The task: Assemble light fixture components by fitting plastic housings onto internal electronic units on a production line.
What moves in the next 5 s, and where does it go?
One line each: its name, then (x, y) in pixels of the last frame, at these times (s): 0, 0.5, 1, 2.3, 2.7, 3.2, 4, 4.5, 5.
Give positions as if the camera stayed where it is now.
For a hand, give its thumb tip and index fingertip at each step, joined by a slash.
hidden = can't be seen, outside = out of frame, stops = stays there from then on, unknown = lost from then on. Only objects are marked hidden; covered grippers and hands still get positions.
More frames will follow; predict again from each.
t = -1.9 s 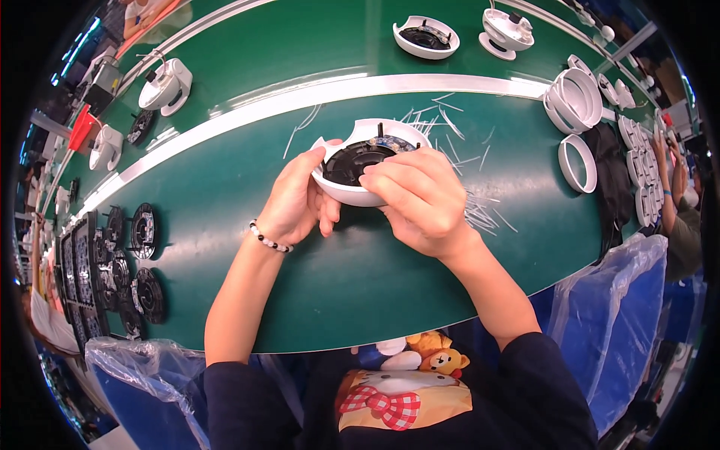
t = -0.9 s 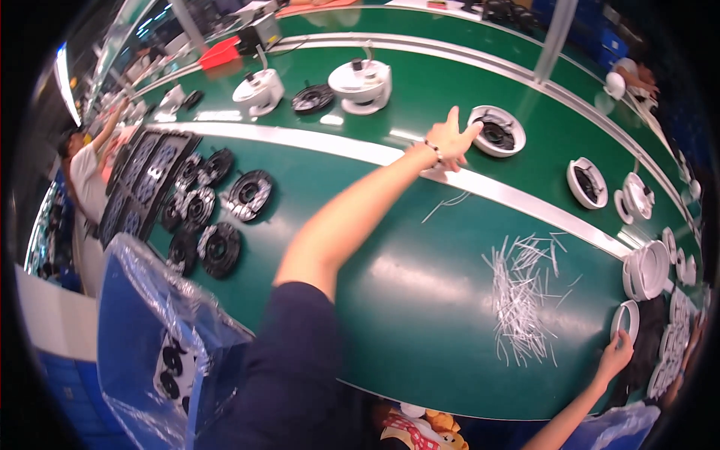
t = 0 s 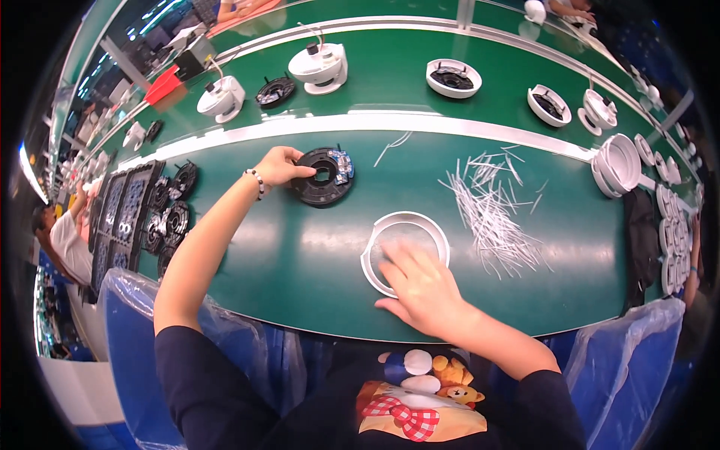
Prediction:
white plastic ring housing: (405, 253) (412, 254) (428, 167) (429, 172) (499, 127) (486, 80) (527, 86) stops
black disc with circuit board: (323, 177) (379, 142) (413, 166) (426, 176) (496, 130) (486, 79) (528, 84) stops
white plastic ring housing: (621, 162) (621, 162) (621, 162) (621, 162) (621, 162) (614, 156) (611, 153) (626, 151) (401, 259)
black disc with circuit board: (276, 91) (276, 91) (276, 91) (276, 91) (276, 91) (276, 91) (385, 86) (362, 115) (347, 156)
left hand: (312, 173)/(306, 164) (356, 121)/(360, 117) (385, 163)/(406, 154) (389, 169)/(426, 163) (440, 112)/(463, 117) (456, 70)/(459, 74) (370, 75)/(362, 64) (340, 110)/(334, 98) (328, 160)/(320, 145)
right hand: (388, 306)/(386, 267) (416, 294)/(402, 200) (405, 207)/(457, 150) (397, 233)/(456, 155) (443, 193)/(503, 127) (607, 169)/(612, 162) (603, 173)/(607, 171) (617, 152)/(625, 160) (363, 300)/(378, 294)

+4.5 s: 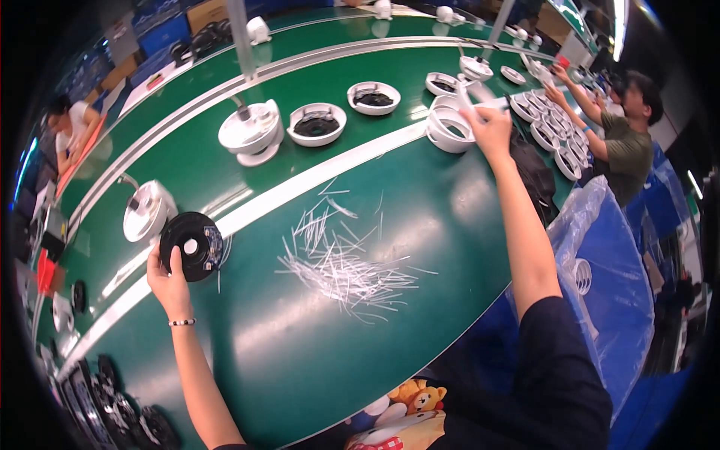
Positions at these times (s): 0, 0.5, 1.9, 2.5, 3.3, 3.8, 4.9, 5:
white plastic ring housing: (470, 105) (291, 359) (250, 338) (254, 341) (166, 213) (187, 198) stops
black disc with circuit board: (191, 245) (200, 294) (248, 335) (253, 341) (165, 210) (184, 198) stops
white plastic ring housing: (451, 124) (451, 124) (451, 124) (451, 124) (451, 124) (457, 127) (250, 357) (247, 364)
black disc with circuit board: (79, 296) (79, 296) (79, 296) (79, 296) (79, 296) (79, 296) (174, 348) (175, 346)
left hand: (174, 248)/(165, 238) (189, 303)/(176, 292) (208, 312)/(249, 292) (217, 317)/(251, 300) (144, 212)/(160, 203) (120, 220)/(103, 216) (179, 335)/(158, 326) (174, 326)/(161, 324)
right hand: (460, 113)/(472, 114) (288, 405)/(295, 395) (286, 377)/(240, 284) (291, 373)/(238, 288) (417, 164)/(426, 133) (454, 153)/(456, 150) (277, 390)/(247, 363) (290, 384)/(226, 337)

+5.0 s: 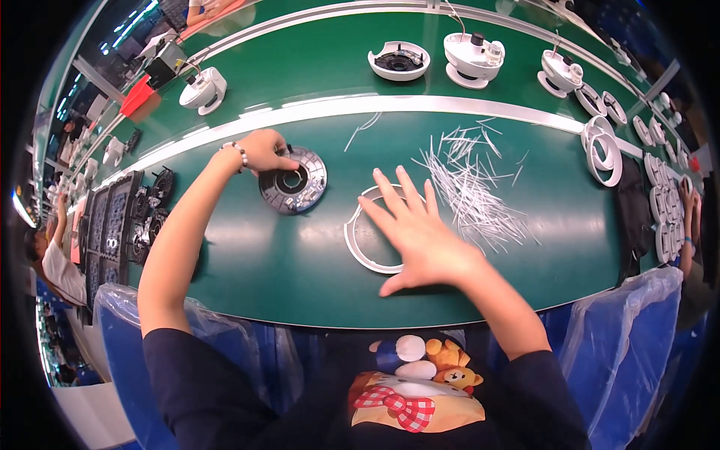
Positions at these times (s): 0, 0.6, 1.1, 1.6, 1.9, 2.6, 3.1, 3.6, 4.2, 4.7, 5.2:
white plastic ring housing: (386, 229) (416, 147) (396, 166) (397, 168) (391, 172) (381, 169) (383, 91) (404, 60) (426, 59) stops
black disc with circuit board: (292, 180) (410, 139) (386, 152) (372, 155) (366, 155) (373, 150) (412, 78) (384, 49) (432, 48) stops
white plastic ring housing: (604, 159) (604, 159) (604, 159) (604, 159) (604, 159) (604, 159) (604, 159) (606, 159) (419, 186) (365, 272) (381, 193)
black disc with circuit board: (184, 252) (184, 252) (184, 252) (184, 252) (184, 252) (184, 252) (184, 252) (184, 252) (177, 258) (217, 213) (302, 138)
left hand: (296, 166)/(277, 160) (390, 132)/(392, 121) (352, 129)/(396, 129) (351, 140)/(386, 130) (349, 139)/(384, 131) (355, 149)/(385, 122) (357, 74)/(375, 74) (367, 54)/(346, 49) (180, 256)/(176, 233) (224, 205)/(212, 194) (297, 132)/(299, 122)
right hand: (391, 280)/(368, 197) (393, 179)/(459, 117) (375, 206)/(435, 125) (378, 208)/(424, 121) (373, 220)/(405, 126) (353, 204)/(421, 127) (511, 142)/(553, 114) (597, 170)/(601, 169) (431, 250)/(426, 245) (376, 311)/(355, 221) (380, 247)/(406, 148)

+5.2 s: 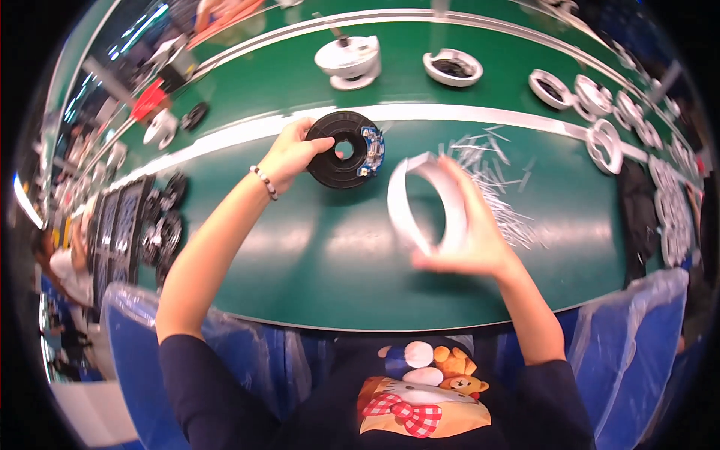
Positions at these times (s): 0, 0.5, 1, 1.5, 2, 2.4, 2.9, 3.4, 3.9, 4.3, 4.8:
white plastic ring housing: (428, 208) (399, 181) (405, 195) (407, 186) (373, 138) (325, 83) (371, 75) stops
black disc with circuit board: (343, 150) (398, 183) (405, 193) (406, 188) (374, 142) (323, 82) (373, 74) stops
white plastic ring housing: (604, 146) (604, 146) (604, 146) (604, 146) (604, 146) (606, 148) (569, 132) (526, 116) (337, 196) (312, 219) (312, 219)
white plastic ring housing: (603, 142) (603, 142) (603, 142) (603, 142) (603, 142) (605, 143) (569, 132) (529, 118) (309, 224) (278, 262) (278, 262)
left hand: (331, 141)/(331, 131) (357, 148)/(404, 149) (367, 154)/(412, 155) (386, 167)/(417, 154) (340, 120)/(363, 113) (297, 76)/(302, 78) (234, 58)/(232, 44) (222, 54)/(217, 25) (448, 234)/(448, 125) (372, 173)/(387, 134) (364, 148)/(367, 134)
right hand: (421, 258)/(445, 164) (384, 225)/(445, 142) (392, 233)/(439, 149) (388, 221)/(454, 145) (422, 182)/(459, 121) (585, 166)/(595, 141) (564, 145)/(565, 141) (516, 158)/(515, 157) (326, 262)/(315, 225) (630, 347)/(636, 343) (591, 341)/(590, 330)

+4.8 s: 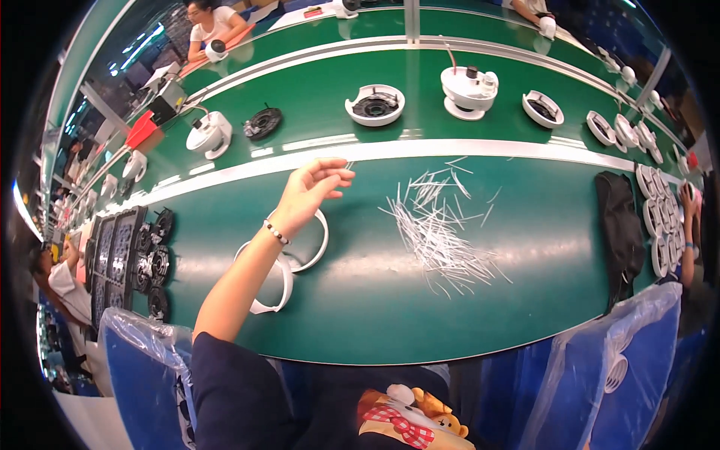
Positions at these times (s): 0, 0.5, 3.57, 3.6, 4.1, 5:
black disc with circuit board: (262, 124) (262, 124) (262, 124) (262, 124) (262, 124) (390, 113)
stack of white ring housings: hidden hidden (639, 337) (631, 319) (585, 224) (566, 217)
left hand: (338, 175)/(344, 162) (287, 155)/(293, 147) (216, 166)/(224, 144) (216, 165)/(223, 143) (210, 177)/(213, 154) (394, 108)/(380, 91)
right hand: (576, 360)/(576, 349) (580, 327)/(581, 318) (634, 348)/(651, 341) (638, 338)/(652, 331) (594, 237)/(594, 241) (329, 286)/(310, 269)

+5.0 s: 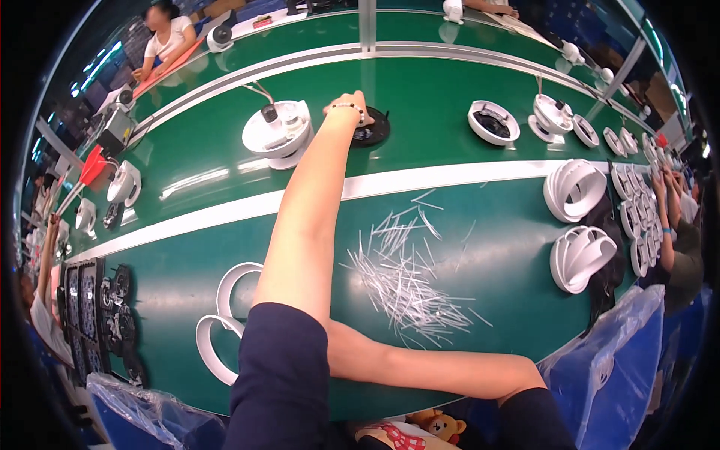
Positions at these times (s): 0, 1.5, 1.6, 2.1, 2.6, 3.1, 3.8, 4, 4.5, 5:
white plastic ring housing: (245, 295) (307, 280) (312, 259) (272, 264) (263, 282) (249, 258) (237, 145) (240, 145) (237, 143) (254, 138)
black disc with circuit board: (366, 126) (235, 211) (230, 211) (271, 264) (268, 280) (250, 265) (234, 145) (236, 145) (234, 143) (252, 138)
stack of white ring housings: (583, 259) (583, 259) (583, 259) (583, 259) (583, 259) (583, 259) (576, 248) (576, 234) (576, 240) (583, 250)
left hand: (372, 122)/(355, 100) (200, 236)/(194, 213) (206, 239)/(199, 215) (204, 245)/(266, 230) (200, 246)/(266, 236) (203, 256)/(242, 225) (216, 144)/(226, 142) (217, 142)/(225, 143) (215, 138)/(221, 142) (224, 135)/(210, 134)
right hand: (307, 356)/(282, 339) (309, 320)/(285, 239) (301, 296)/(314, 210) (263, 315)/(295, 200) (257, 334)/(259, 234) (235, 317)/(283, 227) (562, 231)/(577, 222) (549, 225)/(559, 209) (550, 236)/(562, 231) (549, 263)/(567, 255)

